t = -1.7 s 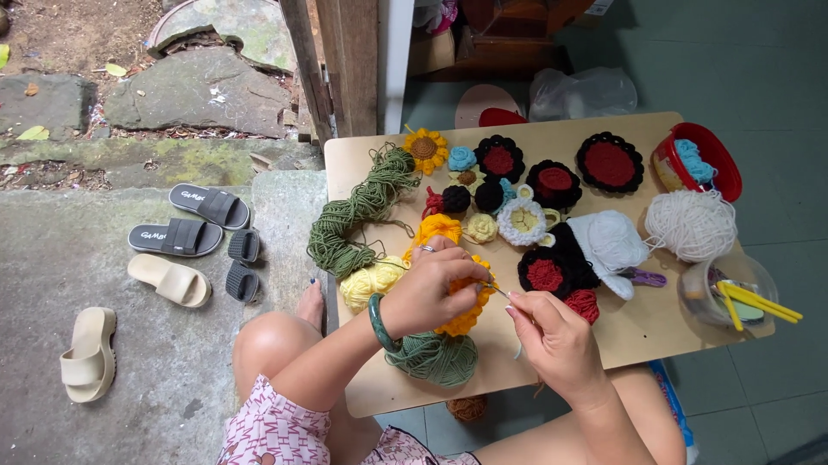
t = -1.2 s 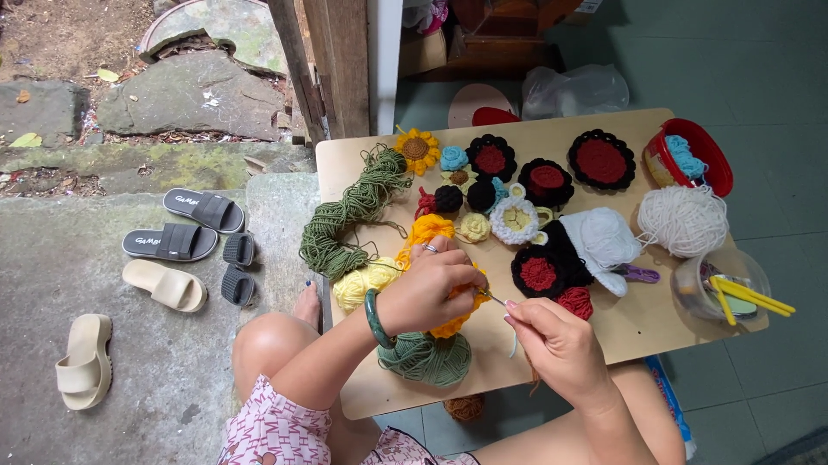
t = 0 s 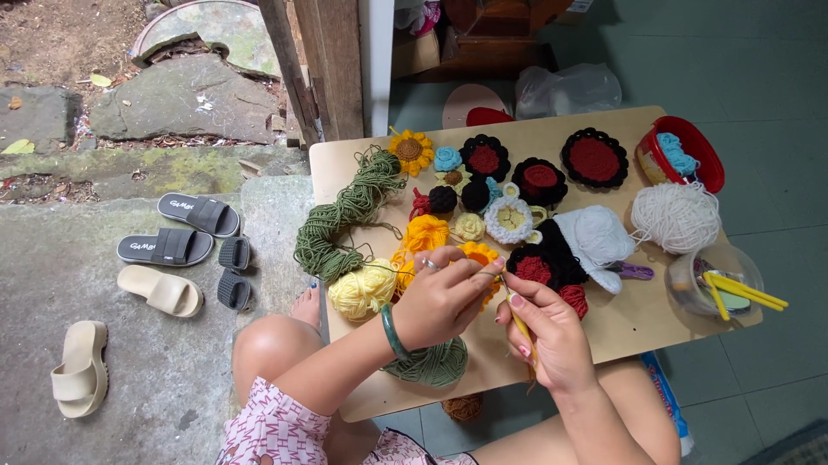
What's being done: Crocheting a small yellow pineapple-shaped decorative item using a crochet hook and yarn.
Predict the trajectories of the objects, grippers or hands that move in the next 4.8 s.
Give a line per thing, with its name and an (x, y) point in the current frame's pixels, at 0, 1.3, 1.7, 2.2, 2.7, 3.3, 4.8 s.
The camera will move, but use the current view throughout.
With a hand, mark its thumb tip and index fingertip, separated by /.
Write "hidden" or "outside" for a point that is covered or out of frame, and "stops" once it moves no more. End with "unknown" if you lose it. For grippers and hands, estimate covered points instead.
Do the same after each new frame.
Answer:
yellow crocheted pineapple piece: (479, 269) (457, 332) (448, 328) (439, 330) (442, 328) (441, 328) (484, 309)
left hand: (487, 288)/(502, 268) (487, 307)/(482, 303) (483, 300)/(479, 296) (477, 302)/(479, 301) (480, 302)/(483, 300) (483, 302)/(482, 300) (501, 281)/(512, 265)
right hand: (516, 299)/(502, 276) (515, 322)/(508, 303) (514, 319)/(509, 305) (514, 324)/(508, 314) (526, 321)/(514, 316) (519, 323)/(513, 315) (519, 298)/(508, 279)

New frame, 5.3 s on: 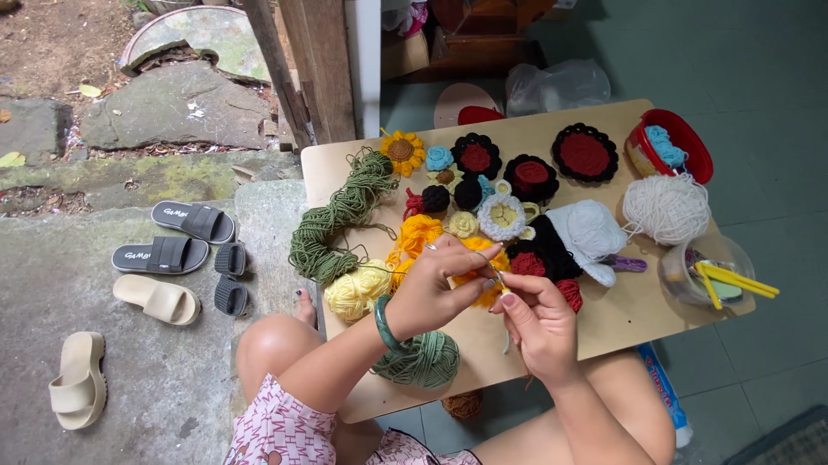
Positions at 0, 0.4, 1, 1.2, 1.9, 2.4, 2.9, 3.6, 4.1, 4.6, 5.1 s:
yellow crocheted pineapple piece: (481, 269) (459, 305) (449, 307) (447, 305) (474, 297) (445, 326) (442, 306) (462, 311) (468, 312) (457, 308) (463, 316)
yellow-handled crochet hook: (507, 294) (506, 298) (504, 300) (505, 304) (505, 312) (505, 297) (506, 296) (502, 305) (507, 292) (510, 293) (511, 302)
left hand: (495, 281)/(501, 264) (477, 287)/(492, 259) (466, 284)/(486, 268) (464, 280)/(485, 269) (494, 280)/(505, 252) (481, 289)/(494, 262) (475, 284)/(489, 259) (481, 290)/(507, 271) (490, 288)/(501, 257) (479, 282)/(493, 257) (488, 292)/(507, 266)
right hand: (509, 298)/(506, 277) (506, 305)/(504, 288) (504, 311)/(497, 299) (512, 313)/(497, 303) (511, 296)/(502, 270) (504, 307)/(505, 280) (503, 309)/(499, 297) (509, 308)/(491, 281) (509, 303)/(506, 272) (511, 306)/(505, 289) (521, 308)/(503, 281)

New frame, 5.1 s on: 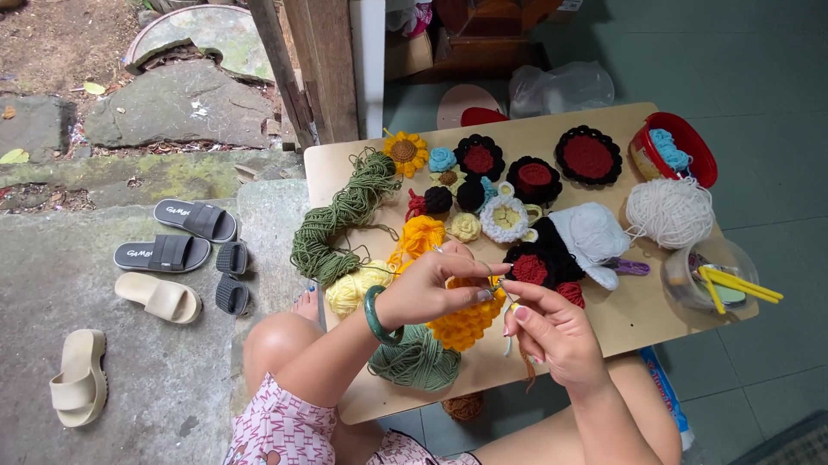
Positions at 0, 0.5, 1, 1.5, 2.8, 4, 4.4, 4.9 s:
left hand: (489, 295)/(508, 269) (495, 288)/(513, 267) (490, 292)/(503, 262) (479, 287)/(492, 262) (481, 291)/(498, 279) (489, 290)/(501, 275) (480, 284)/(484, 283) (486, 291)/(507, 264)
right hand: (522, 311)/(504, 284) (517, 302)/(504, 275) (513, 313)/(516, 288) (508, 314)/(505, 301) (526, 316)/(514, 307) (517, 310)/(514, 291) (512, 313)/(506, 298) (516, 314)/(501, 285)

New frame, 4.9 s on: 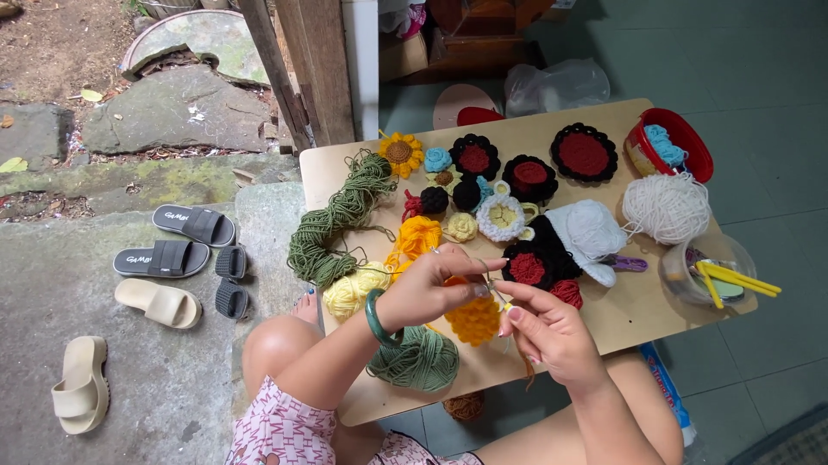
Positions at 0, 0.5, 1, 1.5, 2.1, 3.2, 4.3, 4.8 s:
yellow crocheted pineapple piece: (472, 315) (486, 319) (471, 323) (474, 318) (476, 305) (457, 315) (350, 219) (385, 251)
yellow-handled crochet hook: (507, 307) (503, 296) (513, 297) (506, 305) (508, 301) (512, 304) (510, 268) (477, 260)
left hand: (483, 290)/(503, 263) (488, 293)/(504, 258) (482, 292)/(497, 275) (489, 294)/(505, 267) (485, 284)/(502, 248) (482, 295)/(494, 258) (336, 205)/(308, 163) (373, 223)/(350, 180)
right hand: (513, 312)/(497, 284) (509, 309)/(505, 281) (516, 312)/(513, 295) (513, 311)/(500, 287) (513, 311)/(502, 283) (514, 307)/(499, 290) (512, 274)/(506, 266) (477, 270)/(479, 256)

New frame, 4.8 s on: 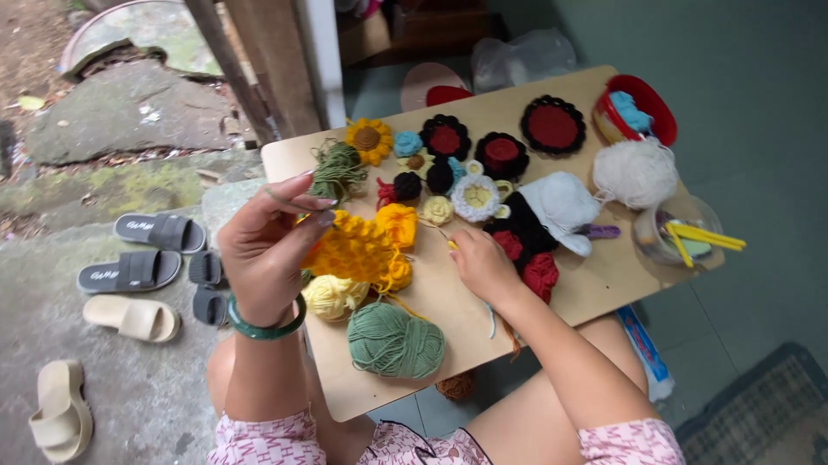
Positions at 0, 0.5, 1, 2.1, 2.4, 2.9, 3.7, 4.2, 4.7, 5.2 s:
yellow crocheted pineapple piece: (349, 248) (363, 251) (400, 257) (399, 257) (404, 261) (456, 287) (458, 302) (455, 308) (450, 305) (403, 264)
yellow-handled crochet hook: (709, 234) (709, 234) (709, 234) (735, 218) (759, 206) (570, 246) (563, 289) (548, 340) (545, 344) (577, 267)
left hand: (334, 220)/(303, 177) (343, 232)/(319, 190) (378, 237)/(369, 198) (383, 237)/(377, 200) (392, 239)/(388, 205) (458, 265)/(464, 261) (476, 276)/(476, 231) (469, 277)/(475, 232) (466, 275)/(472, 232) (403, 247)/(396, 194)
right hand: (451, 253)/(451, 239) (481, 291)/(465, 290) outside (779, 213)/(777, 204) (817, 204)/(823, 198) (627, 243)/(627, 239) (517, 275)/(523, 264) (506, 313)/(513, 301) (508, 322)/(489, 282) (535, 258)/(527, 246)

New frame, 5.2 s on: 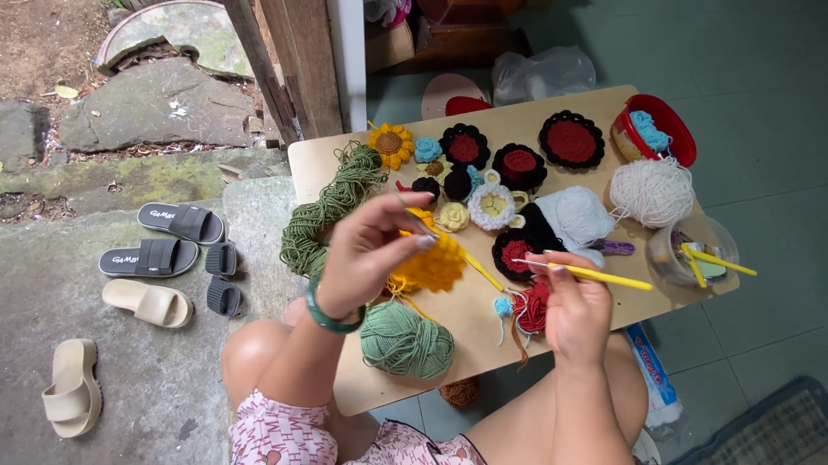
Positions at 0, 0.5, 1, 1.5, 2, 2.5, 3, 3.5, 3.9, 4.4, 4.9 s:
yellow crocheted pineapple piece: (428, 260) (373, 251) (380, 249) (390, 256) (398, 261) (412, 259) (425, 254) (435, 258) (427, 258) (440, 274) (442, 278)
yellow-handled crochet hook: (598, 275) (498, 253) (476, 264) (471, 252) (477, 272) (464, 258) (482, 264) (482, 264) (482, 264) (482, 264) hidden
yellow-handled crochet hook: (721, 262) (721, 262) (721, 262) (721, 262) (721, 262) (721, 262) (721, 262) (714, 248) (708, 232) (543, 253) (475, 269)
left hand: (429, 243)/(426, 192) (364, 221)/(347, 176) (372, 226)/(357, 181) (381, 227)/(369, 183) (399, 230)/(391, 186) (414, 233)/(408, 187) (416, 229)/(417, 194) (425, 228)/(429, 196) (421, 229)/(425, 201) (449, 241)/(450, 208) (451, 247)/(456, 217)
right hand: (554, 266)/(548, 253) (492, 249)/(485, 242) (474, 278)/(478, 261) (482, 261)/(483, 266) (479, 263)/(477, 260) (469, 269)/(477, 268) (728, 243)/(709, 245) (732, 268)/(737, 249) (705, 235)/(703, 235) (549, 253)/(531, 244) (492, 272)/(476, 254)

